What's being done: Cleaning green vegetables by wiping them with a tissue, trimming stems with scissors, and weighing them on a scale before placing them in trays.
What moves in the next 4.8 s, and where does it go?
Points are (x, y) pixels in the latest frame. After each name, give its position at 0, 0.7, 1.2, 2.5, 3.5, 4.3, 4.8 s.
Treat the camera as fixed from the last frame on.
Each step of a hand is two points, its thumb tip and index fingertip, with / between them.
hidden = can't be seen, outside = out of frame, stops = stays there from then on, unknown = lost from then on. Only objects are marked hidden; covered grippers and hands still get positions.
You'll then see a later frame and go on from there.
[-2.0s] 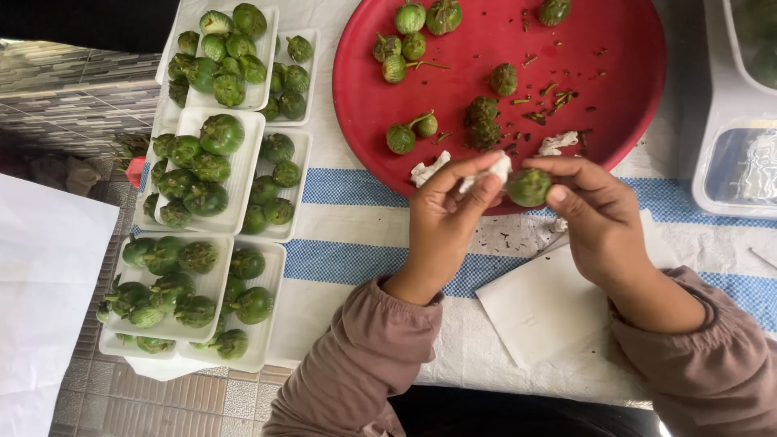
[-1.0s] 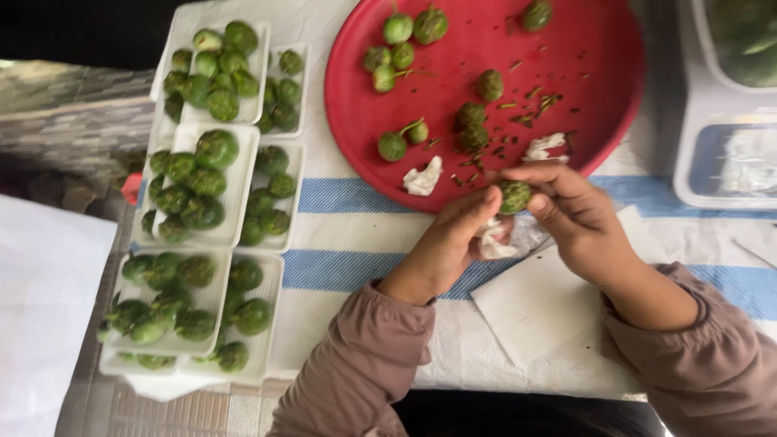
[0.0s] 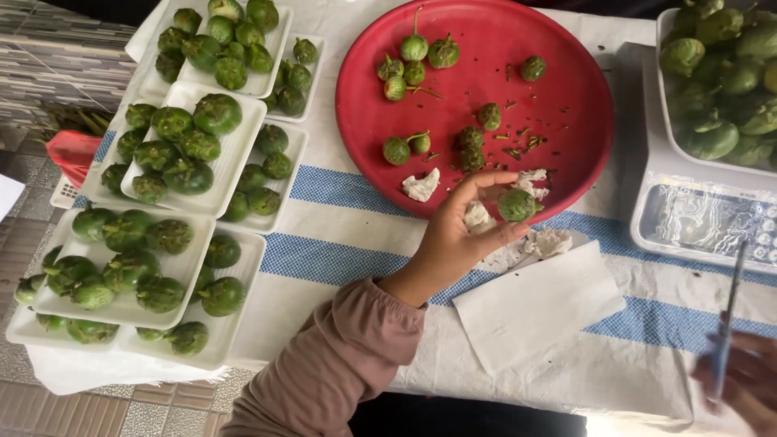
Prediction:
round green eggplant: (516, 205) (509, 208) (509, 205) (513, 202) (574, 266) outside outside
crumpled white tissue: (477, 216) (470, 217) (471, 216) (474, 215) (514, 258) (494, 228) (494, 230)
blue-handled scissors: (727, 322) (530, 250) (537, 249) (710, 345) (704, 330) stops
left hand: (525, 230)/(516, 180) (519, 232)/(509, 189) (519, 228)/(509, 187) (506, 214)/(519, 190) (548, 258)/(549, 253) (523, 217)/(533, 224) (519, 213)/(531, 216)
right hand: (686, 375)/(700, 330) (547, 308)/(542, 259) (542, 306)/(541, 258) (743, 404)/(729, 346) (572, 283)/(585, 248) outside outside

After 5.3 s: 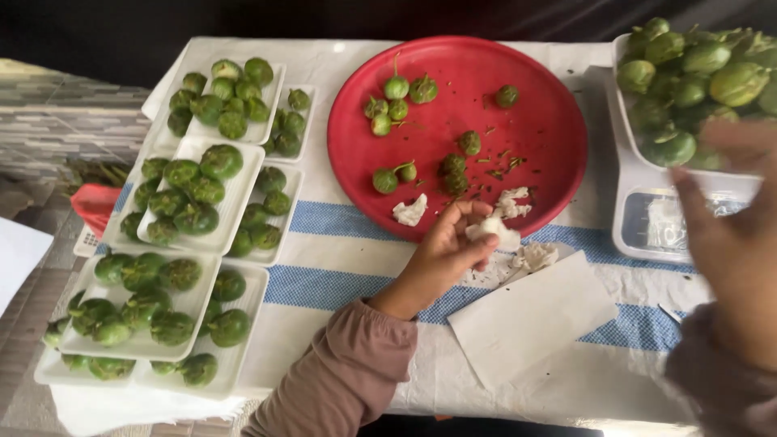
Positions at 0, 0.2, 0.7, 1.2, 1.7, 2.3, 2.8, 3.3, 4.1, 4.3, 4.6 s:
crumpled white tissue: (489, 232) (503, 240) (519, 249) (556, 217) (575, 215) (553, 215) (537, 213) (523, 227) stops
small round green eggplant: (407, 172) (407, 172) (407, 172) (407, 172) (433, 175) (473, 178) (500, 225) (514, 242) stops
left hand: (492, 238)/(489, 218) (502, 248)/(491, 237) (509, 249)/(496, 240) (394, 183)/(378, 165) (419, 177)/(435, 156) (483, 178)/(483, 165) (517, 231)/(508, 211) (520, 254)/(512, 223) (523, 253)/(510, 224) (521, 250)/(503, 211) (530, 253)/(505, 204)
right hand: (688, 165)/(724, 160) (526, 251)/(522, 213) (516, 258)/(522, 251) (561, 221)/(580, 215) (580, 215)/(582, 205) (574, 211)/(572, 197) (544, 233)/(546, 217) (533, 235)/(532, 227) (531, 235)/(528, 229) (531, 234)/(528, 222) (520, 248)/(520, 222)

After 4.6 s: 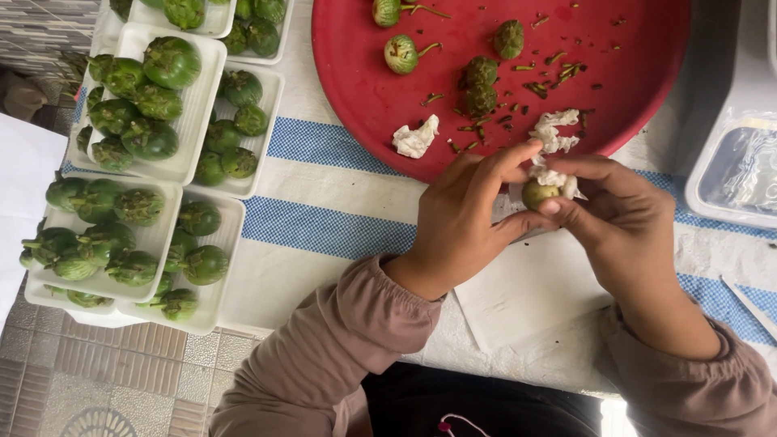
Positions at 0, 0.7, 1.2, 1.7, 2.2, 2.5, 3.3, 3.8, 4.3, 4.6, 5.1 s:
crumpled white tissue: (554, 178) (541, 175) (535, 178) (526, 192) (517, 197) (526, 195) (512, 193) (507, 189) (516, 177) stops
small round green eggplant: (539, 194) (538, 198) (556, 185) (547, 187) (551, 194) (549, 183) (545, 188) (532, 201) (545, 183) (543, 187) (525, 218)
left hand: (558, 216)/(535, 144) (556, 232)/(527, 179) (534, 201)/(552, 148) (531, 200)/(533, 159) (526, 192)/(523, 180) (535, 203)/(529, 165) (525, 187)/(517, 181) (517, 177)/(532, 171) (529, 189)/(542, 157) (520, 179)/(543, 165) (522, 186)/(534, 169)
right hand: (546, 203)/(553, 166) (582, 192)/(573, 152) (553, 201)/(567, 165) (550, 215)/(564, 170) (560, 207)/(559, 172) (562, 196)/(568, 170) (549, 208)/(564, 175) (538, 216)/(539, 192) (551, 204)/(559, 165) (536, 206)/(553, 172) (536, 207)/(527, 196)

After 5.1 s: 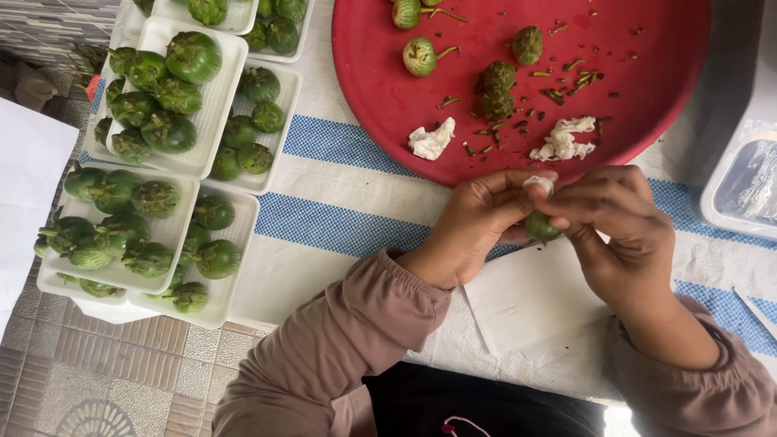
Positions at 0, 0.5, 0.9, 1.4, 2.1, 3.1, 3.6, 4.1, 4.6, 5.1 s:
crumpled white tissue: (538, 185) (542, 180) (550, 182) (555, 184) (548, 196) (544, 194) (547, 195) (553, 196) (548, 197) (546, 199)
small round green eggplant: (543, 225) (546, 212) (567, 202) (570, 198) (565, 203) (563, 202) (571, 194) (575, 190) (570, 194) (568, 196)
left hand: (540, 192)/(552, 176) (528, 182)/(540, 181) (544, 193)/(555, 167) (548, 198)/(554, 174) (546, 198)/(549, 178) (539, 193)/(541, 172) stops
right hand: (555, 214)/(545, 203) (537, 232)/(555, 195) (555, 221)/(585, 187) (550, 208)/(582, 184) (559, 216)/(571, 186) (561, 216)/(564, 175) (578, 205)/(579, 175) (591, 196)/(605, 176) (560, 214)/(583, 179) (578, 205)/(570, 175)

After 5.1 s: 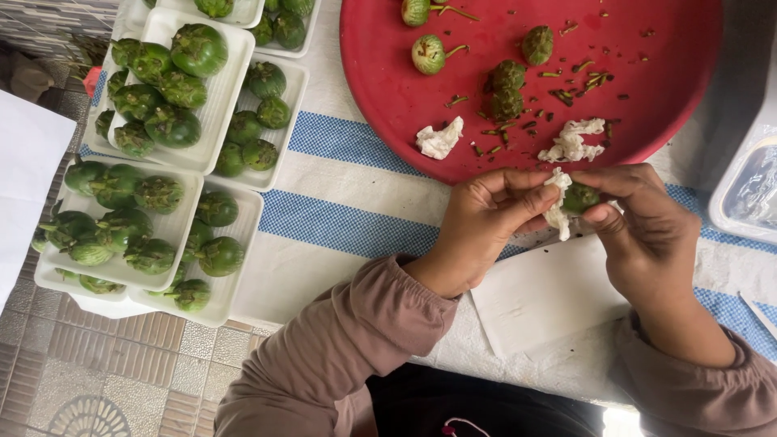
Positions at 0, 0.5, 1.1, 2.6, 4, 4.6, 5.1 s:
right hand: (591, 207)/(582, 176) (603, 194)/(599, 173) (591, 203)/(579, 169) (563, 204)/(587, 172) (557, 214)/(583, 172) (573, 211)/(582, 167) (579, 210)/(577, 179)

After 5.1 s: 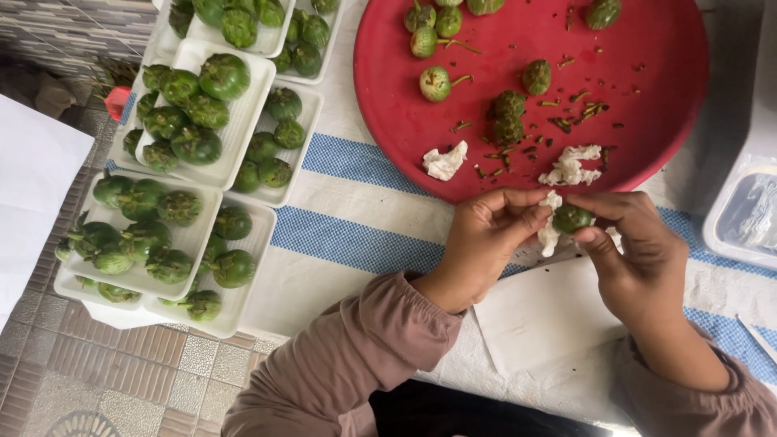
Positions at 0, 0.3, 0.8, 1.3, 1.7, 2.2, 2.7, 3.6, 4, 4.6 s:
crumpled white tissue: (549, 220) (555, 221) (581, 219) (563, 207) (558, 206) (560, 203) (566, 221) (562, 225) (565, 229) (561, 219)
small round green eggplant: (572, 218) (576, 214) (605, 207) (585, 206) (576, 214) (578, 213) (586, 208) (581, 211) (583, 213) (589, 218)
left hand: (546, 214)/(547, 195) (551, 215)/(551, 197) (579, 244)/(577, 192) (570, 226)/(567, 188) (566, 219)/(562, 190) (557, 214)/(564, 209) (568, 230)/(575, 234) (559, 218)/(570, 220) (565, 228)/(572, 222) (562, 224)/(574, 209)
right hand: (577, 230)/(575, 200) (598, 219)/(594, 188) (631, 204)/(618, 189) (584, 222)/(594, 207) (581, 229)/(585, 208) (580, 230)/(597, 209) (586, 220)/(612, 208) (596, 224)/(596, 196) (582, 234)/(584, 197) (603, 233)/(581, 195)

